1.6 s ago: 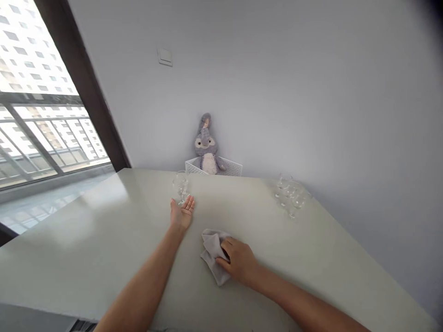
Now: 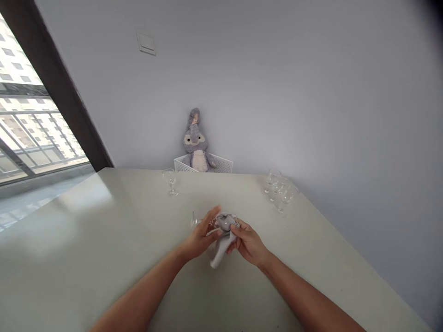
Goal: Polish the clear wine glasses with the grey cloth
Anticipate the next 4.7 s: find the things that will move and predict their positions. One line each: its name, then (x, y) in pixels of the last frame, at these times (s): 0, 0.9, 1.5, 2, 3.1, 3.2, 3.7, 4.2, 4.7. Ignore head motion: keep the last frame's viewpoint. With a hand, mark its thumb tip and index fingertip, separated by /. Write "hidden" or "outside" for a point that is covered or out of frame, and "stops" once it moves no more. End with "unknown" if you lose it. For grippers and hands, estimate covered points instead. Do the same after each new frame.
grey cloth: (223, 236) (224, 250) (229, 237) (234, 234) (246, 234) (246, 232) (231, 237) (226, 244) (226, 236)
clear wine glass: (211, 222) (215, 221) (223, 220) (224, 224) (238, 229) (237, 226) (237, 220) (215, 222) (206, 217)
left hand: (221, 230)/(221, 214) (220, 229)/(224, 214) (213, 223)/(211, 210) (214, 227)/(217, 220) (227, 238)/(227, 223) (226, 233)/(224, 216) (227, 241)/(229, 218) (222, 226)/(216, 213) (206, 213)/(205, 206)
right hand: (230, 229)/(222, 227) (225, 237)/(220, 234) (230, 224)/(227, 225) (235, 232)/(228, 231) (245, 211)/(243, 217) (244, 212)/(238, 216) (229, 228)/(223, 224) (223, 240)/(217, 229) (228, 236)/(221, 231)

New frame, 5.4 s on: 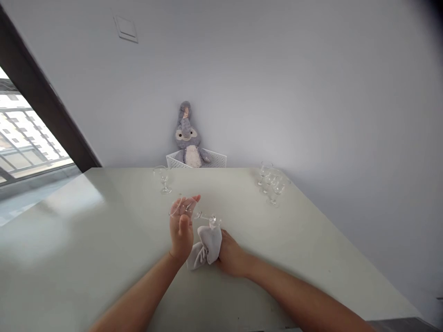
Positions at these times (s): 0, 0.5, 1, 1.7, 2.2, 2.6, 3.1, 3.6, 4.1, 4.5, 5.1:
grey cloth: (206, 246) (204, 247) (216, 258) (216, 258) (214, 254) (211, 244) (233, 213) (218, 226) (215, 226) (217, 225) (225, 219)
clear wine glass: (192, 216) (186, 220) (223, 231) (289, 200) (285, 201) stops
clear wine glass: (163, 179) (163, 179) (163, 179) (163, 179) (163, 179) (160, 178) (188, 185) (207, 210) (207, 214) (208, 213) (217, 213)
right hand: (213, 254)/(206, 249) (221, 223)/(223, 230) (228, 221)/(225, 220) (282, 209)/(282, 216) (237, 265)/(226, 262) (222, 239)/(214, 240) (240, 198)/(238, 202) (215, 221)/(212, 223) (213, 228)/(209, 228) (212, 229)/(210, 227) (223, 225)/(221, 225)

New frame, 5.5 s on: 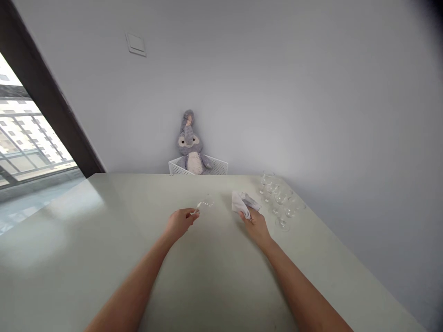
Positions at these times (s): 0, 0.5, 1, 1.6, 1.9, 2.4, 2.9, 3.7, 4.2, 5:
grey cloth: (244, 204) (230, 223) (219, 218) (212, 245) (220, 229) (186, 265) (183, 260) (183, 260) (187, 269) (191, 263)
clear wine glass: (205, 203) (227, 228) (221, 215) (210, 222) (201, 218) (174, 205) (252, 233) (302, 228) stops
left hand: (198, 213)/(199, 215) (218, 234)/(218, 225) (215, 226)/(216, 210) (214, 219)/(209, 206) (207, 213)/(201, 205) (185, 204)/(165, 195) (230, 253)/(218, 214) (206, 213)/(204, 202) (194, 257)/(196, 250) (187, 251)/(183, 250)
right hand: (240, 214)/(235, 206) (233, 216)/(225, 215) (227, 221)/(218, 214) (216, 232)/(216, 242) (216, 240)/(213, 231) (197, 281)/(194, 259) (249, 242)/(245, 239) (295, 240)/(296, 243) (231, 258)/(228, 253) (215, 240)/(217, 238)

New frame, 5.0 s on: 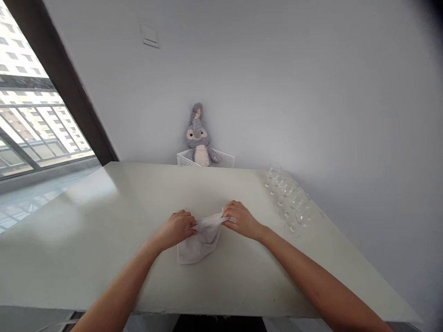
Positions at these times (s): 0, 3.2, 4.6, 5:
grey cloth: (201, 239) (122, 242) (238, 223) (155, 238)
right hand: (222, 223)/(224, 222) (112, 274)/(111, 247) (230, 238)/(230, 221) (142, 272)/(142, 245)

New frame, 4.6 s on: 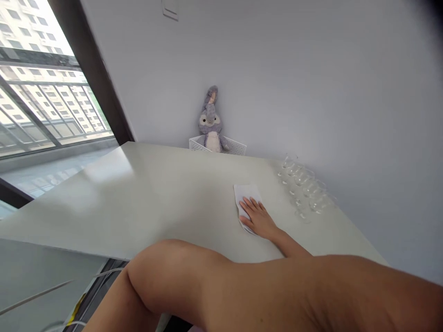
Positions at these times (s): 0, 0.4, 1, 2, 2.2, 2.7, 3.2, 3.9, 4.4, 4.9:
grey cloth: (248, 205) (172, 211) (247, 254) (254, 237) stops
clear wine glass: (310, 195) (310, 195) (310, 195) (310, 195) (306, 190) (271, 179) (211, 158) (197, 154) stops
clear wine glass: (316, 204) (316, 204) (316, 204) (275, 195) (258, 188) (232, 177) (193, 165) stops
clear wine glass: (301, 183) (301, 183) (301, 183) (301, 183) (301, 183) (301, 183) (301, 183) (301, 183) (295, 179) (226, 167)
right hand: (241, 217)/(241, 203) (163, 235)/(162, 214) (242, 243)/(238, 242) (291, 207)/(292, 200) (306, 200)/(314, 197) (260, 190)/(263, 185) (206, 171)/(207, 165) (254, 192)/(254, 187) (285, 186)/(288, 184) (222, 177)/(222, 175)

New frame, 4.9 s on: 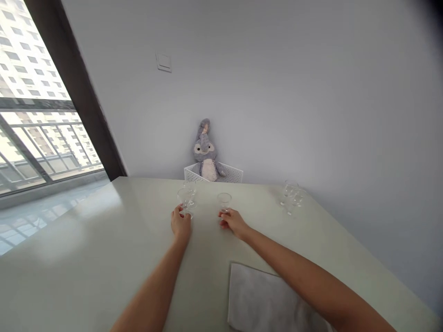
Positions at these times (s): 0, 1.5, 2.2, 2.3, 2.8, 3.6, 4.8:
clear wine glass: (224, 205) (201, 201) (201, 201) (201, 201) (201, 201) (201, 201) hidden
clear wine glass: (294, 201) (228, 194) (203, 192) stops
clear wine glass: (288, 192) (288, 192) (288, 192) (288, 192) (288, 192) (218, 196) (193, 213)
left hand: (186, 215)/(183, 206) (187, 214)/(184, 206) (187, 214)/(185, 206) (187, 214)/(184, 206) (186, 214)/(183, 205) (186, 215)/(184, 205) (176, 215)/(170, 211)
right hand: (221, 216)/(220, 213) (224, 200)/(223, 198) (214, 204)/(214, 197) (234, 202)/(234, 198) (280, 195)/(284, 194) (214, 204)/(213, 202) (229, 248)/(222, 246)

